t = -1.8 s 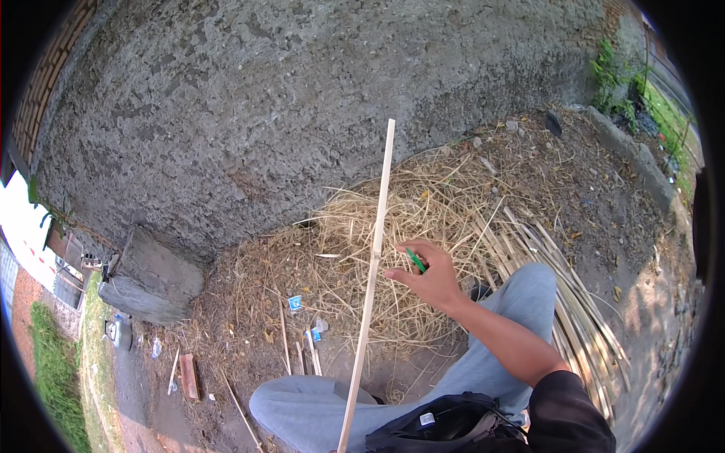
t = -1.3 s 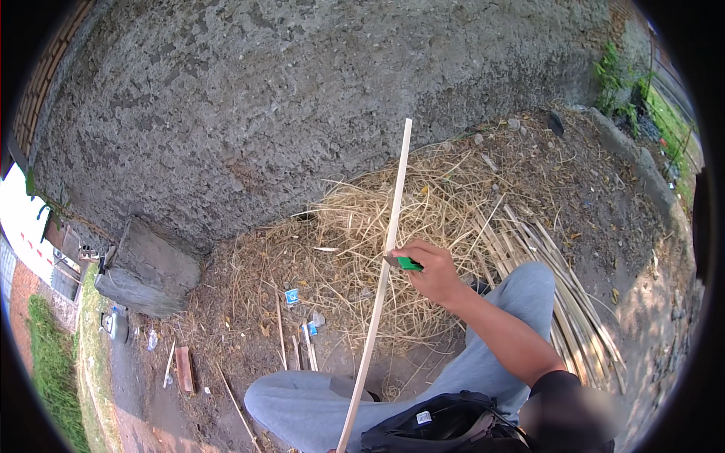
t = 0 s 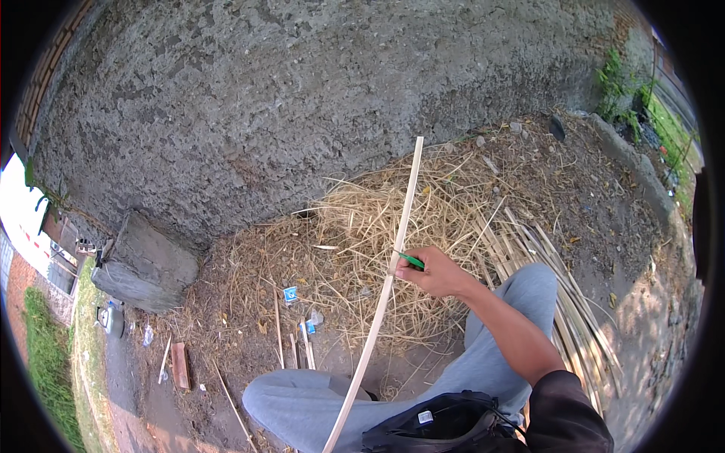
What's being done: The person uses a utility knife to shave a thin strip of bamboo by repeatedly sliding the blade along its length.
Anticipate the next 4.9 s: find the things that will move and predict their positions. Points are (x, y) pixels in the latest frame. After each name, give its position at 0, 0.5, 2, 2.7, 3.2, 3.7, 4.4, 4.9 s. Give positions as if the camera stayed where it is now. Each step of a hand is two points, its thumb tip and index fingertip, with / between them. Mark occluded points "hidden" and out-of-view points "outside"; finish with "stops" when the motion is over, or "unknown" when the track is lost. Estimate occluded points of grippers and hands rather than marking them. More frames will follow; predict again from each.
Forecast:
long thin bamboo strip: (382, 306) (384, 303) (365, 317) (377, 310) (377, 313) (357, 308) (377, 307) (378, 306)
green utility knife: (415, 262) (419, 264) (432, 265) (418, 267) (426, 261) (440, 270) (417, 272) (411, 276)
left hand: outside outside (281, 440)/(274, 438) (286, 450)/(289, 446) (283, 451)/(283, 445) (282, 445)/(280, 441) (299, 437)/(287, 419) (372, 323)/(383, 325)
right hand: (401, 272)/(404, 275) (395, 276)/(399, 280) (407, 287)/(415, 268) (400, 263)/(409, 259) (404, 258)/(406, 269) (417, 257)/(421, 266) (396, 263)/(393, 270) (385, 273)/(384, 280)

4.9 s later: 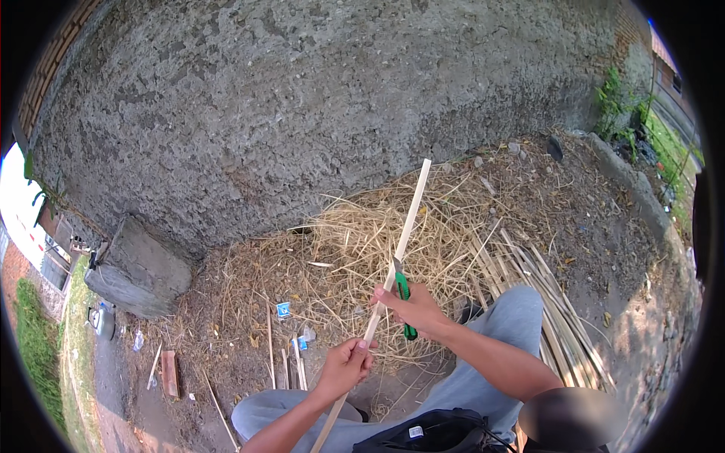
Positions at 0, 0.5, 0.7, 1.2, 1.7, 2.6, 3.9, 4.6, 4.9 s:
long thin bamboo strip: (372, 327) (355, 344) (352, 344) (355, 349) (352, 352) (362, 377) (278, 404) (351, 324) (356, 327)
green utility knife: (406, 299) (389, 321) (385, 325) (385, 331) (384, 325) (404, 282) (397, 295) (386, 299) (381, 309)
left hand: (365, 344)/(376, 346) (350, 352)/(362, 361) (348, 353)/(359, 362) (352, 361)/(359, 373) (349, 363)/(355, 376) (357, 396)/(365, 409) outside (346, 343)/(357, 349) (354, 346)/(358, 354)
right hand: (380, 295)/(379, 302) (384, 327)/(380, 310) (380, 330)/(382, 322) (375, 338)/(381, 332) (373, 334)/(379, 328) (395, 282)/(400, 279) (393, 299)/(402, 301) (374, 306)/(382, 298) (372, 314)/(377, 309)

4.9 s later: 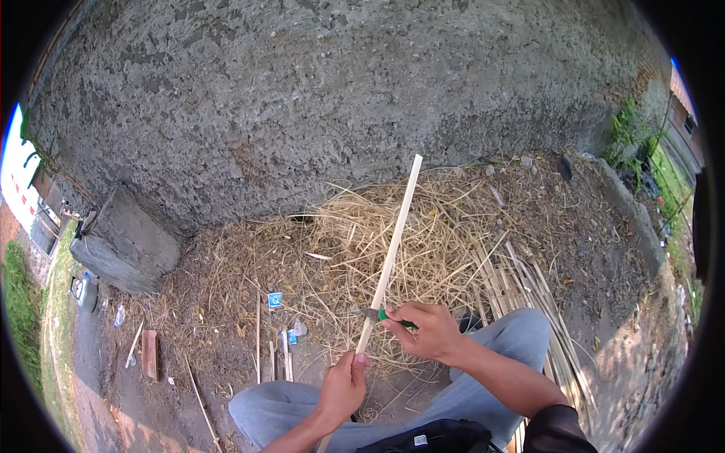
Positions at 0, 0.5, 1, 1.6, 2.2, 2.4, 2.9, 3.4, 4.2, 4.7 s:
long thin bamboo strip: (365, 335) (371, 357) (362, 374) (327, 413) (356, 346) (366, 342) (375, 351) (366, 375) (320, 409) (307, 343)
green utility knife: (397, 319) (411, 308) (414, 298) (448, 270) (404, 338) (410, 335) (404, 349) (413, 314) (445, 267) (464, 275)
left hand: (362, 356)/(364, 364) (367, 379)/(366, 384) (351, 412)/(350, 416) outside (351, 383)/(363, 384) (361, 380)/(374, 381) (361, 385)/(372, 388) (353, 409)/(367, 413) outside (285, 377)/(276, 366)
right hand: (387, 325)/(393, 319) (402, 311)/(407, 306) (400, 303)/(404, 298) (436, 268)/(442, 275) (391, 347)/(397, 341) (396, 344)/(403, 337) (396, 354)/(406, 351) (402, 320)/(408, 316) (432, 263)/(434, 271) (461, 245)/(454, 259)

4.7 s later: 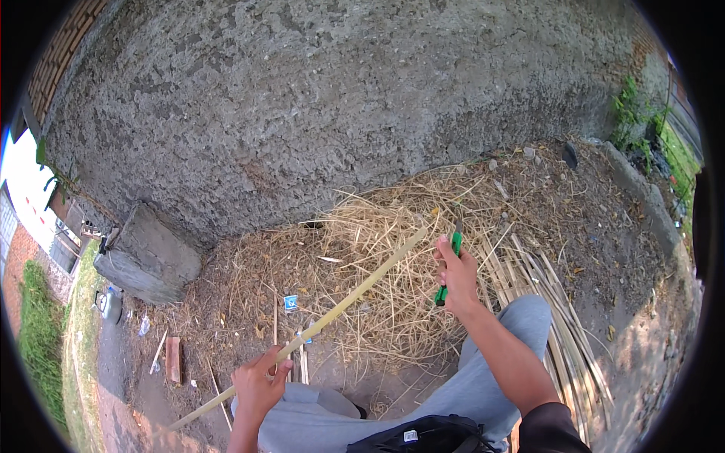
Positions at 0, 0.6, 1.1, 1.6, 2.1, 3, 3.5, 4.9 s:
long thin bamboo strip: (308, 333) (309, 310) (315, 302) (366, 245) (343, 261) (346, 276) (347, 279) (337, 308)
green utility knife: (450, 266) (459, 268) (439, 279) (484, 240) (466, 247) (451, 257) (451, 254) (413, 276)
left hand: (289, 363)/(281, 354) (340, 308)/(338, 296) (353, 293)/(352, 283) (320, 278)/(296, 263) (260, 279)/(274, 271) (247, 293)/(261, 291) (245, 291)/(257, 293) (333, 311)/(333, 311)
right hand: (445, 238)/(440, 252) (448, 247)/(451, 256) (436, 253)/(432, 262) (488, 209)/(480, 214) (473, 217)/(462, 220) (461, 227)/(440, 236) (461, 224)/(441, 234) (404, 248)/(392, 264)

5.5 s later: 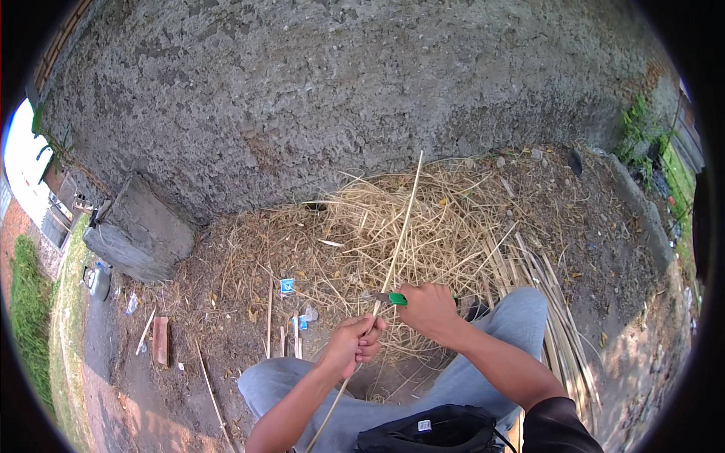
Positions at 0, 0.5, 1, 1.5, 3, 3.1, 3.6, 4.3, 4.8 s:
long thin bamboo strip: (370, 324) (375, 336) (377, 346) (382, 359) (374, 327) (379, 321) (385, 318) (392, 350) (382, 352)
green utility knife: (410, 299) (417, 307) (419, 302) (433, 288) (423, 302) (421, 305) (417, 312) (441, 280) (456, 258)
left hand: (371, 316)/(381, 328) (380, 326)/(381, 338) (385, 332)/(382, 342) (387, 362)/(380, 368) (369, 331)/(380, 338) (373, 329)/(383, 336) (377, 324)/(391, 333) (386, 351)/(391, 365) (370, 366)/(374, 379)
right hand: (404, 301)/(405, 297) (411, 307)/(414, 303) (413, 303)/(414, 293) (429, 289)/(430, 289) (418, 303)/(414, 298) (416, 306)/(413, 301) (413, 312)/(412, 306) (437, 280)/(438, 279) (458, 264)/(459, 260)

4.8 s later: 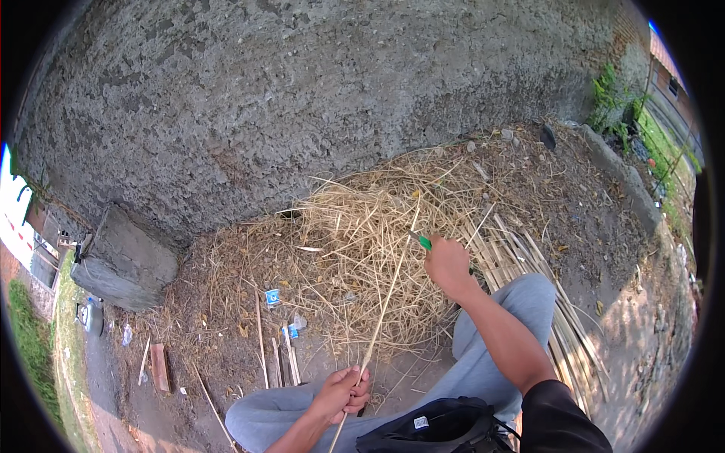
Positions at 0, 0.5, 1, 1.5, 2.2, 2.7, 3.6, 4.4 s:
long thin bamboo strip: (369, 351) (359, 345) (360, 343) (361, 340) (370, 357) (353, 387) (249, 373) (282, 317)
green utility knife: (433, 248) (394, 318) (403, 302) (398, 314) (423, 270) (425, 268) (427, 262) (414, 277)
left hand: (358, 366)/(365, 380) (357, 341)/(364, 353) (358, 346)/(364, 359) (357, 337)/(365, 350) (363, 363)/(368, 378) (338, 412)/(342, 428) (263, 359)/(259, 362) (289, 311)/(287, 313)
right hand: (435, 254)/(436, 250) (389, 318)/(390, 314) (401, 303)/(400, 299) (392, 315)/(394, 312) (419, 267)/(419, 267) (422, 268)/(422, 268) (425, 264)/(426, 266) (396, 275)/(394, 277)

